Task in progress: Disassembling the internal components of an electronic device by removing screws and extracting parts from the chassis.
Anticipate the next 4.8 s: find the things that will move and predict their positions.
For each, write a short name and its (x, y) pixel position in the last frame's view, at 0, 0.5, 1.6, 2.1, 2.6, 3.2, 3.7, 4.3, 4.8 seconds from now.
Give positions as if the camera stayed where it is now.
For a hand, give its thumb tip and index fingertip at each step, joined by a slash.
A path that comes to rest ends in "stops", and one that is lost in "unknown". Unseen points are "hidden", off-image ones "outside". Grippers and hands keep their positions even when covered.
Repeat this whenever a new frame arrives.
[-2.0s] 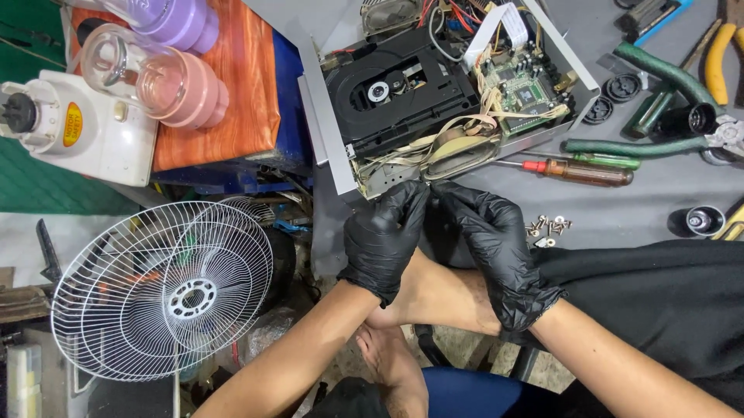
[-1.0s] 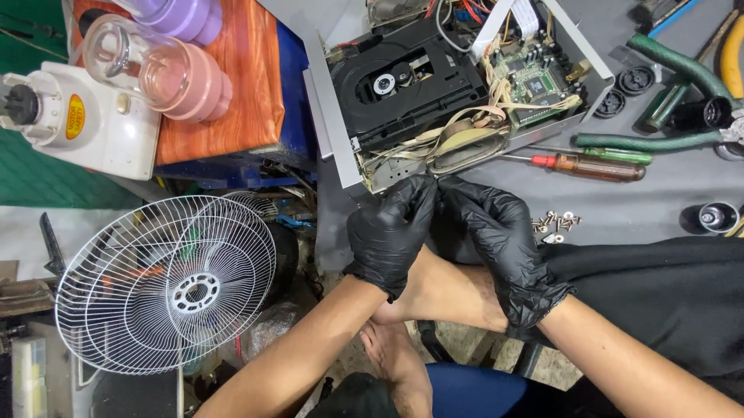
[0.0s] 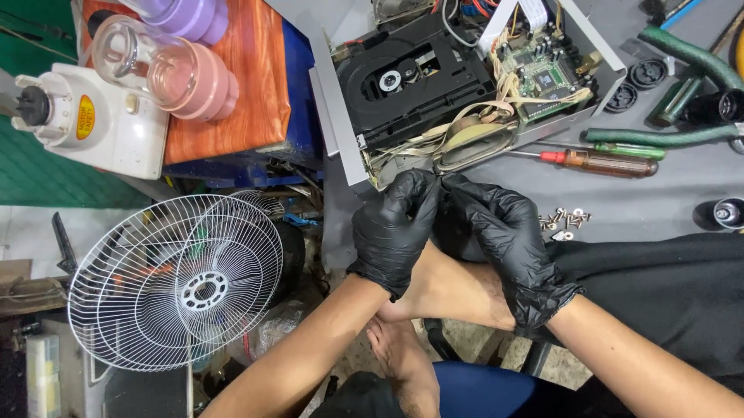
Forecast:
red-collared screwdriver with brown handle: (582, 160) (582, 160) (582, 160) (567, 156) (575, 150) (545, 189) (532, 196) (533, 197) (519, 216)
open disc player chassis: (463, 81) (463, 81) (470, 68) (458, 66) (462, 63) (456, 66) stops
left hand: (436, 185)/(422, 178) (460, 177)/(441, 136) (447, 169)/(442, 133) (454, 167)/(432, 132) (441, 168)/(441, 147) (437, 168)/(438, 147) (439, 167)/(435, 149) stops
right hand: (463, 208)/(450, 183) (464, 198)/(460, 190) (461, 185)/(470, 171) (551, 176)/(560, 140) (587, 159)/(593, 145) (566, 205)/(544, 179) (560, 219)/(534, 184) (558, 224)/(532, 182) (534, 237)/(524, 205)

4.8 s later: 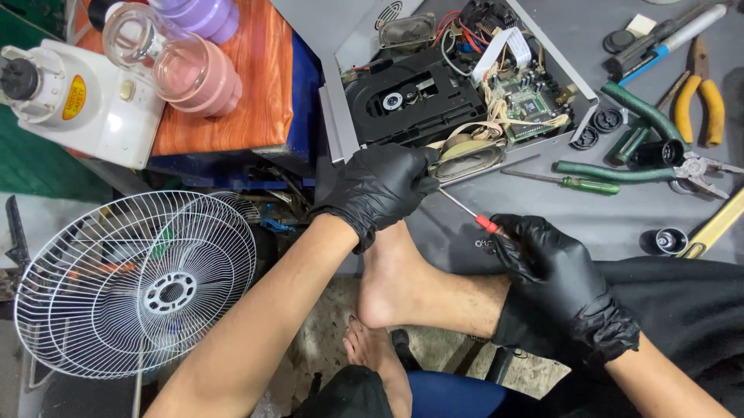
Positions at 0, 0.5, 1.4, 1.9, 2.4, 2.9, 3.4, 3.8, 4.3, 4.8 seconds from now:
red-collared screwdriver with brown handle: (498, 231) (493, 233) (492, 235) (486, 238) (486, 234) (485, 236) (479, 231) (486, 232) (475, 233) (472, 232)
left hand: (431, 185)/(426, 170) (438, 186)/(417, 175) (432, 188)/(424, 158) (421, 186)/(428, 162) (410, 186)/(425, 177) (416, 186)/(419, 186) (414, 174)/(432, 161) (419, 173)/(425, 170) (416, 176)/(424, 171) (423, 174)/(431, 165)
right hand: (507, 252)/(500, 223) (494, 242)/(498, 230) (501, 238)/(497, 238) (490, 258)/(499, 231) (493, 250)/(497, 231) (491, 250)/(489, 245) (489, 246)/(492, 236) (489, 251)/(503, 233) (481, 247)/(494, 230) (473, 253)/(498, 218)

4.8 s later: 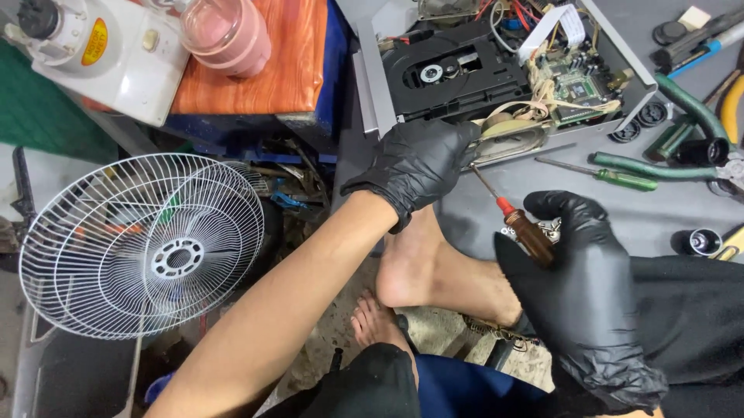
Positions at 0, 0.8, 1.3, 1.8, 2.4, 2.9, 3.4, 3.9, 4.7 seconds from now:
red-collared screwdriver with brown handle: (515, 218) (517, 217) (509, 222) (514, 225) (513, 227) (506, 232) (512, 228) (518, 225) (523, 222)
right hand: (510, 241)/(539, 207) (520, 240)/(535, 217) (515, 240)/(520, 222) (509, 247)/(517, 226) (534, 225)/(515, 235) (528, 225)/(510, 243) (524, 233)/(509, 236) (525, 239)/(514, 234) (527, 240)/(523, 230)

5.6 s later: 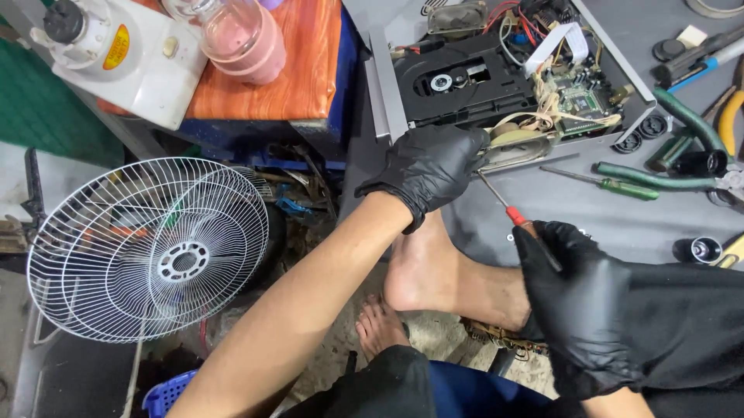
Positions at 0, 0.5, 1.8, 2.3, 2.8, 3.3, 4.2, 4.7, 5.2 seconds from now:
red-collared screwdriver with brown handle: (525, 226) (521, 230) (516, 226) (516, 230) (607, 223) (605, 213) (599, 215) (602, 214) (566, 230)
open disc player chassis: (507, 82) (504, 82) (507, 78) (506, 83) (523, 82) (541, 76) (541, 78) (536, 81) (530, 79)
left hand: (473, 158)/(468, 157) (472, 160)/(468, 156) (467, 162)/(473, 150) (479, 160)/(473, 144) (467, 155)/(471, 148) (500, 136)/(482, 137) (503, 137)/(475, 145) (501, 142)/(474, 146) (490, 146)/(479, 143)
right hand: (528, 241)/(536, 233) (519, 245)/(522, 244) (532, 231)/(511, 237) (524, 226)/(516, 253) (609, 244)/(617, 223) (603, 227)/(611, 208) (601, 230)/(607, 210) (601, 229)/(609, 208) (564, 254)/(574, 223)

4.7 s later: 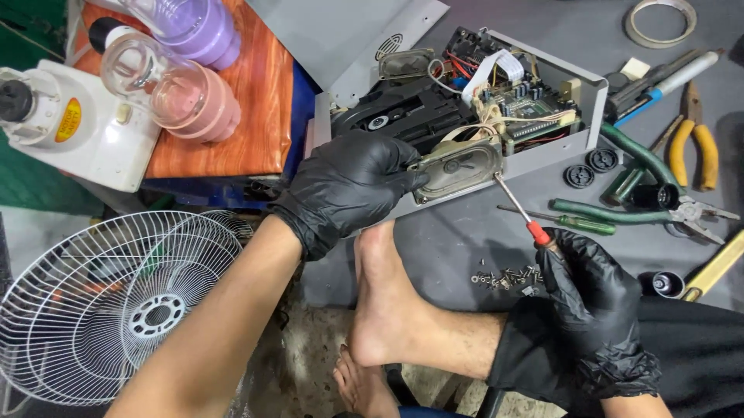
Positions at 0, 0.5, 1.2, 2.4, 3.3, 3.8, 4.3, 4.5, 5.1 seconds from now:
red-collared screwdriver with brown handle: (548, 244) (514, 262) (480, 279) (459, 281) (456, 282) (461, 283) (462, 282) (462, 282) (454, 277)
open disc player chassis: (453, 118) (449, 116) (441, 116) (435, 119) stops
left hand: (424, 180)/(404, 183) (416, 184)/(410, 180) (428, 190)/(403, 203) (423, 203)/(408, 210) (419, 203)/(412, 201) (416, 202)/(415, 197) (422, 199)/(400, 212) (421, 201)/(402, 212) (413, 205)/(412, 207)
right hand: (547, 259)/(554, 237) (514, 287)/(521, 254) (487, 295)/(494, 277) (466, 285)/(453, 288) (449, 290)/(457, 293) (454, 292)/(473, 281) (454, 293)/(470, 284) (455, 293)/(472, 282) (463, 261)/(468, 301)

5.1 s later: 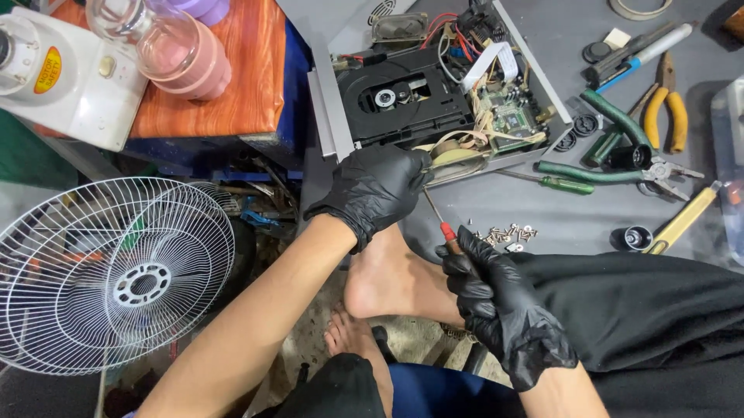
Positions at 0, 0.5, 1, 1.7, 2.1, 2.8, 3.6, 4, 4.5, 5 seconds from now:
left hand: (416, 177)/(415, 179) (417, 177)/(411, 180) (421, 176)/(408, 180) (418, 183)/(421, 152) (415, 173)/(417, 143) (420, 173)/(420, 146) (423, 175)/(401, 178) (424, 178)/(405, 180) (424, 176)/(412, 182) (419, 183)/(413, 168)
right hand: (462, 229)/(466, 265) (436, 250)/(439, 271) (446, 248)/(447, 265) (444, 243)/(429, 252) (448, 248)/(451, 256) (445, 242)/(442, 253) (451, 242)/(445, 259) (450, 248)/(450, 276) (442, 259)/(451, 280) (453, 251)/(448, 274)

